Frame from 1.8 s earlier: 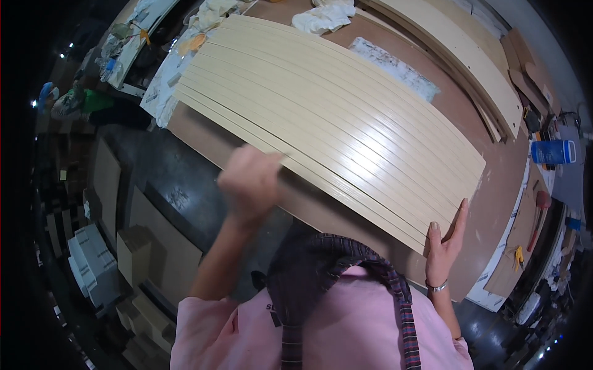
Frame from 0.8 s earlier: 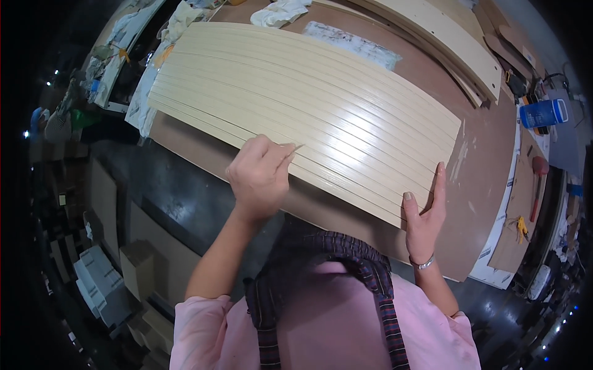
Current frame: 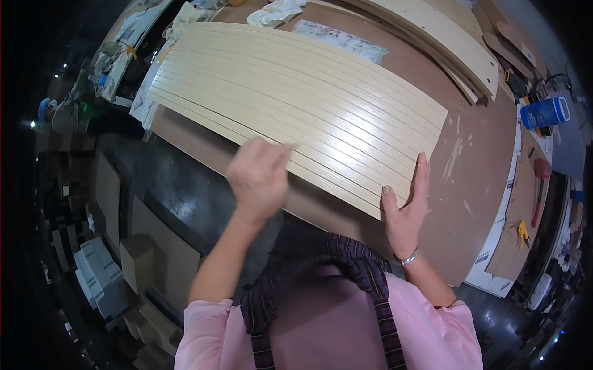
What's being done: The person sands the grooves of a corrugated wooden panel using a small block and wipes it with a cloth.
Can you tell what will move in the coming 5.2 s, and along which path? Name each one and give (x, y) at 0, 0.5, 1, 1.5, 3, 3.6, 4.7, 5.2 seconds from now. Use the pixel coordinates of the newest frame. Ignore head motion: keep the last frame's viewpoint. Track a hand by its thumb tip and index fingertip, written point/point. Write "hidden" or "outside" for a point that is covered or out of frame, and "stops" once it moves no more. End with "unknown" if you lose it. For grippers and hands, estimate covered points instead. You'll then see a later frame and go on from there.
grooved light wooden panel: (302, 106) (305, 107) (308, 111) (314, 113) (308, 110) (308, 111) (321, 115) (328, 117)
small thin metal blade: (292, 147) (290, 153) (287, 158) (309, 166) (266, 144) (323, 174) (358, 168) (342, 150)
left hand: (283, 154)/(284, 147) (277, 159)/(282, 155) (275, 162)/(277, 156) (304, 176)/(307, 171) (266, 154)/(263, 147) (303, 172)/(306, 168) (354, 175)/(356, 174) (336, 160)/(339, 155)
right hand: (387, 191)/(423, 155) (385, 198)/(420, 156) (371, 222)/(416, 166) (370, 217)/(416, 168) (360, 211)/(415, 168) (365, 213)/(415, 168) (355, 211)/(412, 169) (354, 212)/(409, 168)

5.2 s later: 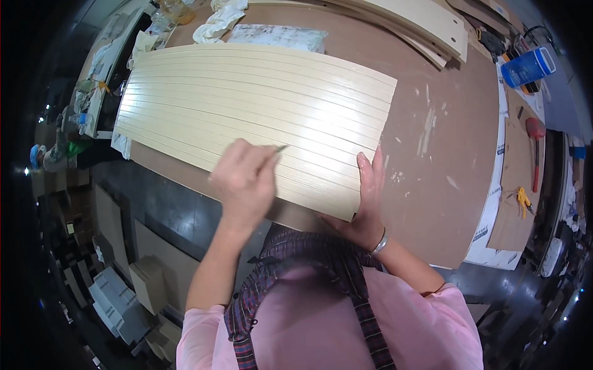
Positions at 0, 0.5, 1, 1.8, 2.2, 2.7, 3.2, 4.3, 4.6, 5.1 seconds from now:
grooved light wooden panel: (263, 118) (264, 117) (262, 117) (247, 117) (242, 117) (222, 114) (202, 108) (214, 103) stops
small thin metal blade: (281, 149) (336, 184) (276, 171) (199, 155) (176, 146) (188, 136) (136, 126) (122, 131) stops
left hand: (277, 161)/(277, 156) (318, 181)/(321, 180) (340, 195)/(345, 196) (195, 163)/(191, 161) (179, 152)/(177, 149) (178, 143)/(176, 139) (135, 132)/(135, 130) (125, 138)/(123, 138) (121, 137)/(120, 133) (126, 139)/(125, 138)
right hand: (313, 209)/(359, 153) (314, 208)/(365, 153) (317, 205)/(370, 144) (323, 209)/(379, 150) (333, 212)/(380, 153) (293, 213)/(292, 147) (241, 182)/(239, 125) (255, 185)/(255, 130) unknown

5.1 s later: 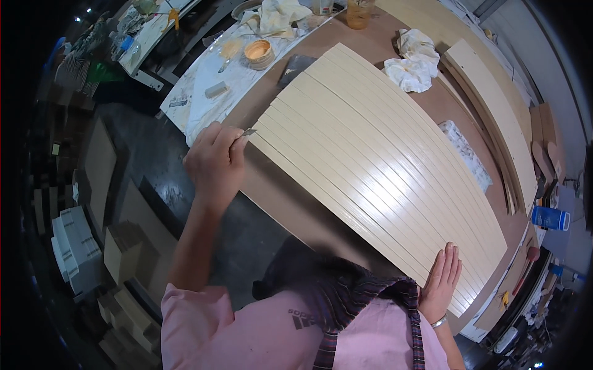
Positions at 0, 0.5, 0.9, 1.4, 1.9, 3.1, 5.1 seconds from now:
grooved light wooden panel: (383, 169) (385, 170) (383, 169) (384, 169) (378, 170) (382, 176) (390, 187)
small thin metal blade: (248, 132) (242, 134) (255, 138) (285, 130) hidden (308, 100) (375, 165)
left hand: (247, 148)/(248, 146) (237, 141)/(234, 142) (245, 143)/(243, 140) (282, 139)/(282, 143) (311, 188)/(320, 186) (302, 112)/(307, 107) (352, 160)/(356, 155)

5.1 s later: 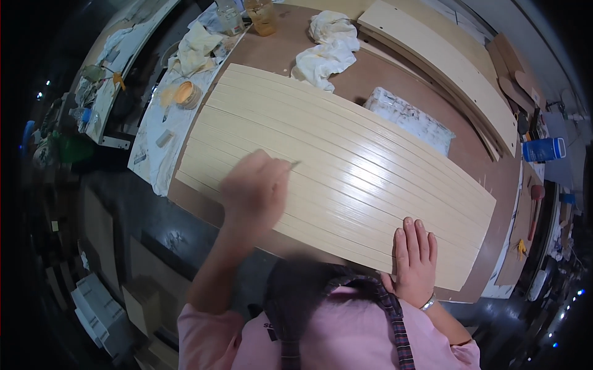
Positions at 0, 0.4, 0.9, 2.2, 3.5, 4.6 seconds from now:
grooved light wooden panel: (334, 178) (343, 181) (348, 185) hidden (341, 179) (341, 180)
small thin metal blade: (294, 165) (271, 152) (281, 158) (274, 154) (234, 135) (245, 145)
left hand: (269, 168)/(271, 162) (260, 154)/(263, 147) (271, 157)/(270, 154) (267, 157)/(266, 154) (232, 142)/(228, 144) (248, 153)/(246, 154)

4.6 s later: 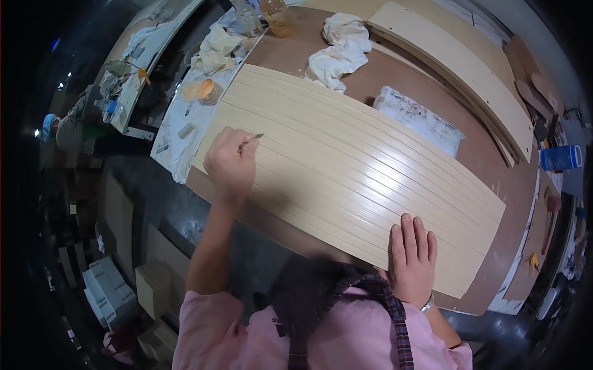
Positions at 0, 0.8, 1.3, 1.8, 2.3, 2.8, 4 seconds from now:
grooved light wooden panel: (348, 176) (354, 178) (359, 180) (366, 188) (365, 188) (359, 182) (350, 176)
small thin metal blade: (258, 137) (288, 125) (344, 141) (364, 198) (327, 178) (290, 159) (236, 105)
left hand: (260, 144)/(258, 145) (284, 130)/(283, 131) (337, 145)/(337, 146) (345, 189)/(343, 192) (351, 199)/(351, 202) (280, 161)/(279, 158) (229, 109)/(223, 109)

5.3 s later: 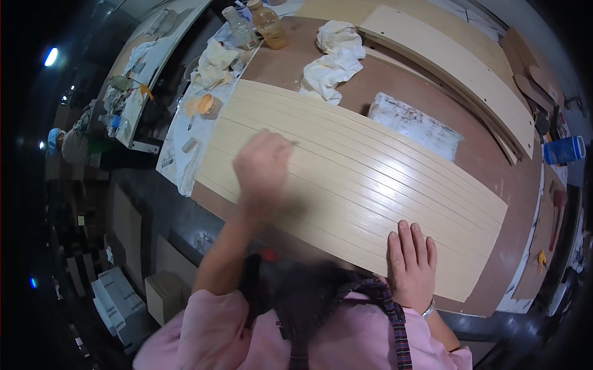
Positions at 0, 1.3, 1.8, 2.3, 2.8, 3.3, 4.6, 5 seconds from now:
grooved light wooden panel: (349, 188) (347, 184) (348, 184) (348, 184) (351, 185) (329, 176) (327, 169) (329, 170)
small thin metal blade: (293, 143) (225, 125) (239, 127) (245, 128) (282, 139) (208, 123) (247, 142) (247, 148)
left hand: (280, 144)/(277, 146) (222, 131)/(218, 132) (239, 133)/(235, 134) (249, 136)/(246, 138) (271, 141)/(269, 142) (208, 129)/(205, 126) (245, 148)/(243, 149) (239, 150)/(237, 152)
right hand: (384, 275)/(393, 234) (386, 273)/(395, 233) (386, 274)/(395, 233) (386, 274)/(394, 232) (377, 274)/(395, 232) (340, 245)/(369, 198) (342, 150)/(366, 113) (339, 150)/(366, 113)

